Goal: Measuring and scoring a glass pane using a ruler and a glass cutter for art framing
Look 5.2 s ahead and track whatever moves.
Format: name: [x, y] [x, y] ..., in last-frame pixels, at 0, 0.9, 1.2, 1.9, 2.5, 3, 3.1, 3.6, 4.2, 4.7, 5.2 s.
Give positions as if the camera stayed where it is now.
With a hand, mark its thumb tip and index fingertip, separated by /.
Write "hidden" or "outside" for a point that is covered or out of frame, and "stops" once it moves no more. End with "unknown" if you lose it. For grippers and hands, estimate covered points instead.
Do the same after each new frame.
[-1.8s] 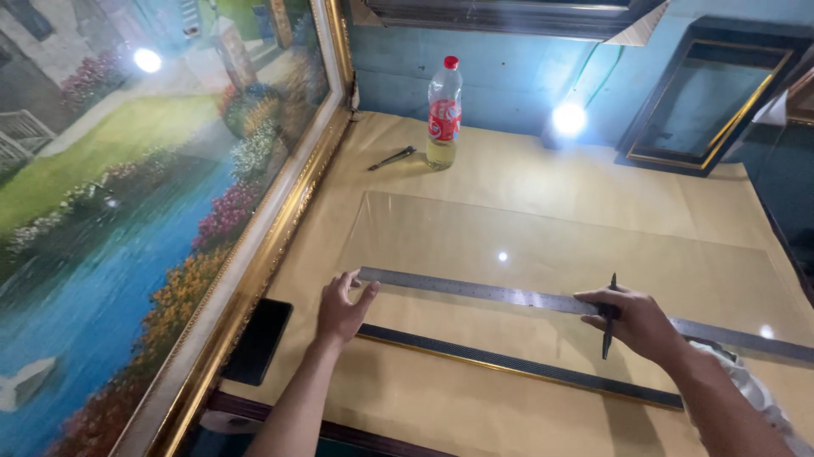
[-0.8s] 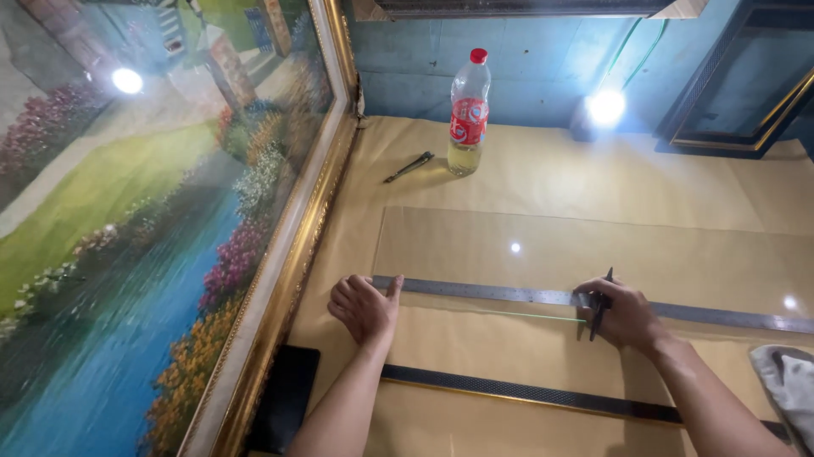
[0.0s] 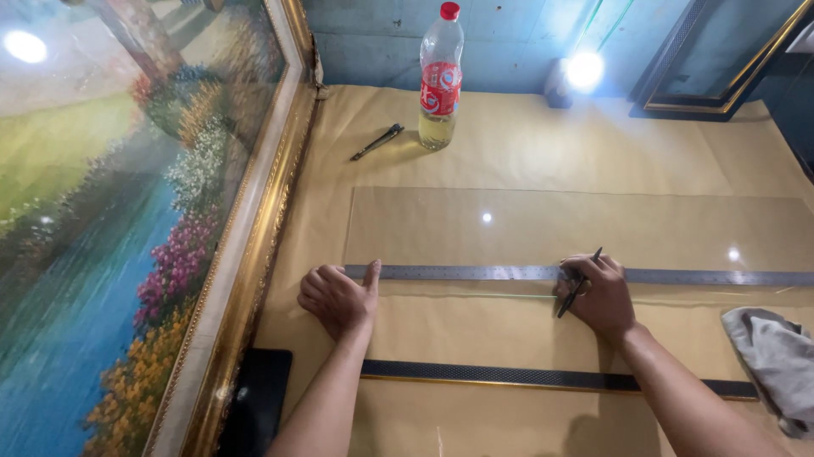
black pen: [580, 282] [583, 282] [627, 276] [543, 243] [535, 245] [532, 247] [533, 246] [531, 249] [531, 253] [588, 247] [607, 299]
right hand: [554, 282]/[561, 268] [557, 280]/[564, 269] [623, 254]/[600, 239] [507, 239]/[512, 252] [504, 241]/[508, 257] [502, 243]/[506, 258] [502, 243]/[507, 259] [502, 245]/[506, 259] [501, 246]/[504, 260] [556, 214]/[551, 217] [590, 286]/[588, 271]

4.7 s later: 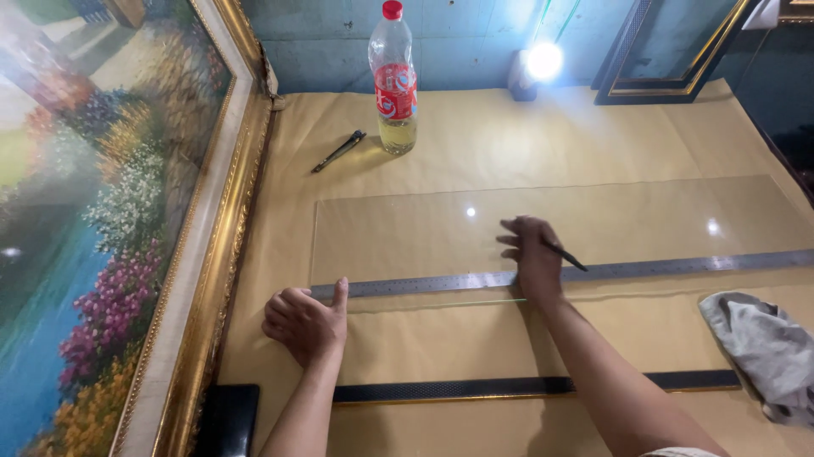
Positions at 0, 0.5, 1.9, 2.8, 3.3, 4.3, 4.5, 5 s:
long steel ruler: [579, 273] [582, 277] [579, 205] [572, 201] [573, 201] [582, 203] [593, 203] [574, 230]
black pen: [557, 250] [580, 304] [543, 200] [486, 182] [484, 183] [524, 186] [559, 189] [571, 229]
left hand: [341, 288]/[304, 296] [341, 285]/[300, 300] [344, 217]/[311, 221] [341, 215]/[313, 216] [342, 216]/[313, 217] [343, 216]/[313, 218] [343, 216]/[313, 216] [419, 238]/[408, 205]
right hand: [522, 219]/[517, 221] [562, 291]/[559, 276] [525, 181]/[513, 173] [462, 178]/[463, 198] [461, 177]/[463, 197] [499, 160]/[491, 161] [534, 167]/[536, 163] [554, 238]/[552, 229]

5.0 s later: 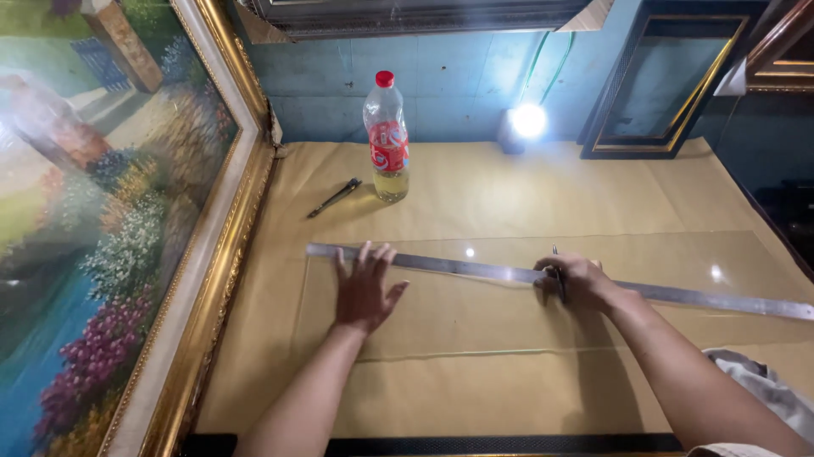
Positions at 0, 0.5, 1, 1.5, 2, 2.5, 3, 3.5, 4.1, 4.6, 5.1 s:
long steel ruler: [560, 279] [585, 398] outside outside stops
black pen: [558, 277] [600, 359] [612, 401] [600, 418] [581, 418] [585, 426] hidden hidden hidden hidden hidden
slim metal glass cutter: [336, 196] [336, 196] [336, 196] [336, 196] [336, 196] [336, 196] [336, 196] [336, 196] [331, 212] [339, 145] [353, 31]
dark brown-handled tool: [331, 202] [331, 202] [331, 202] [331, 202] [331, 202] [331, 202] [331, 202] [331, 202] [327, 220] [314, 201] [340, 205]
left hand: [405, 284]/[395, 251] [450, 374]/[451, 352] [443, 421]/[443, 405] outside outside outside/[512, 456] [325, 316]/[297, 303] [263, 275]/[257, 258] [270, 271]/[261, 254] stops
right hand: [542, 286]/[540, 276] [575, 360]/[573, 359] [590, 401]/[589, 394] [630, 439]/[612, 418] [608, 446]/[612, 436] [602, 430]/[612, 429] [489, 309]/[523, 343] [356, 229]/[354, 228] [337, 202]/[332, 204] [296, 207]/[317, 198] [333, 56]/[350, 21]

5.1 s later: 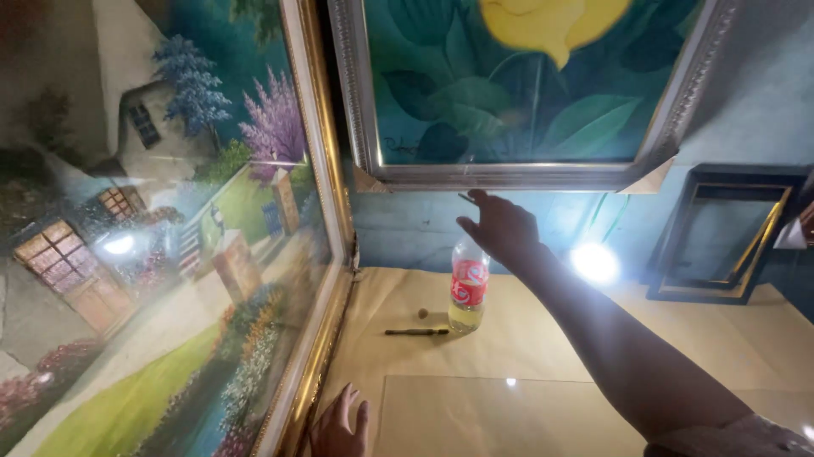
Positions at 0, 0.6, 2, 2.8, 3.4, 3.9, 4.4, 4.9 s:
plastic bottle with red label: [468, 282] [493, 309] outside outside outside outside outside outside
red bottle cap: [496, 245] [516, 264] outside outside stops
slim metal glass cutter: [468, 198] [508, 251] hidden outside outside outside outside outside
left hand: [364, 405]/[349, 383] [494, 377]/[453, 338] outside outside outside outside outside outside
right hand: [459, 219]/[472, 194] [506, 270]/[527, 266] outside outside outside outside outside outside

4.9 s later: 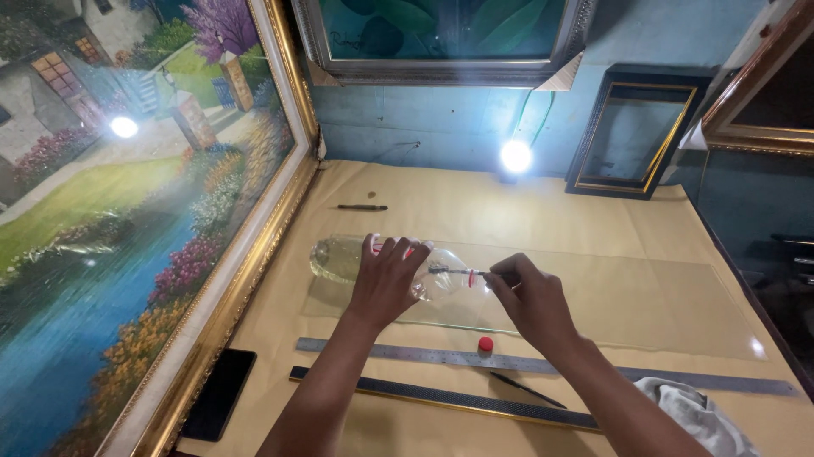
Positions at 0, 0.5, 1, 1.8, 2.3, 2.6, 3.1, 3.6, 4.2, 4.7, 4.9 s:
plastic bottle with red label: [390, 267] [389, 266] [393, 272] [400, 269] [402, 277] [402, 281] [421, 286] [421, 285] [413, 288] [406, 280] [395, 273]
red bottle cap: [485, 344] [485, 344] [485, 344] [485, 344] [485, 344] [485, 344] [487, 341] [488, 256] [475, 263] [401, 204] [380, 187]
slim metal glass cutter: [474, 273] [478, 279] [487, 264] [519, 247] [531, 295] [526, 297] stops
left hand: [417, 279]/[426, 253] [410, 286]/[426, 252] [418, 288]/[425, 244] [426, 285]/[419, 237] [430, 290]/[419, 244] [430, 294]/[417, 248] [451, 299]/[436, 254] [449, 303]/[436, 255] [443, 306]/[434, 261] [436, 287]/[423, 246] [420, 274]/[399, 237]
right hand: [490, 279]/[494, 274] [483, 282]/[511, 294] [497, 266]/[503, 266] [551, 231]/[549, 251] [554, 285]/[552, 298] [553, 288]/[553, 302] [479, 346]/[484, 338] [495, 264]/[478, 240] [480, 272]/[473, 253] [460, 237]/[495, 260] [434, 221]/[467, 252]

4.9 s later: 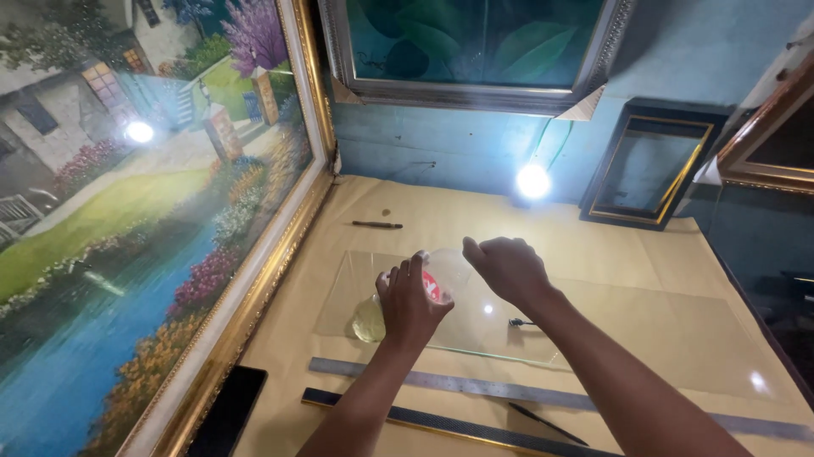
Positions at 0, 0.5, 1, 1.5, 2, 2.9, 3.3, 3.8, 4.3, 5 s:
long steel ruler: [547, 396] [547, 396] [547, 396] [547, 396] [547, 396] [547, 396] [547, 396] [547, 396] [535, 390] [520, 409]
black and gold frame strip: [474, 432] [474, 432] [474, 432] [474, 432] [474, 432] [474, 432] [474, 432] [455, 424] [452, 306] [435, 301]
plastic bottle with red label: [415, 292] [372, 229] [357, 171] stops
red bottle cap: [410, 207] [367, 172] [350, 132] [358, 125] stops
left hand: [444, 296]/[425, 257] [378, 217]/[360, 196] [365, 156]/[345, 149] [379, 173]/[333, 155] [401, 396]/[389, 352] [396, 399]/[396, 368] [397, 406]/[401, 385] [383, 415]/[374, 390] [433, 409]/[430, 371] outside/[416, 430]
right hand: [460, 243]/[492, 275] [402, 197]/[394, 216] [392, 201]/[386, 218] [394, 205]/[388, 221] [470, 326]/[471, 331] [498, 397]/[500, 377] [500, 402]/[498, 385] outside/[540, 447] [448, 362]/[463, 349] [422, 361]/[448, 332]

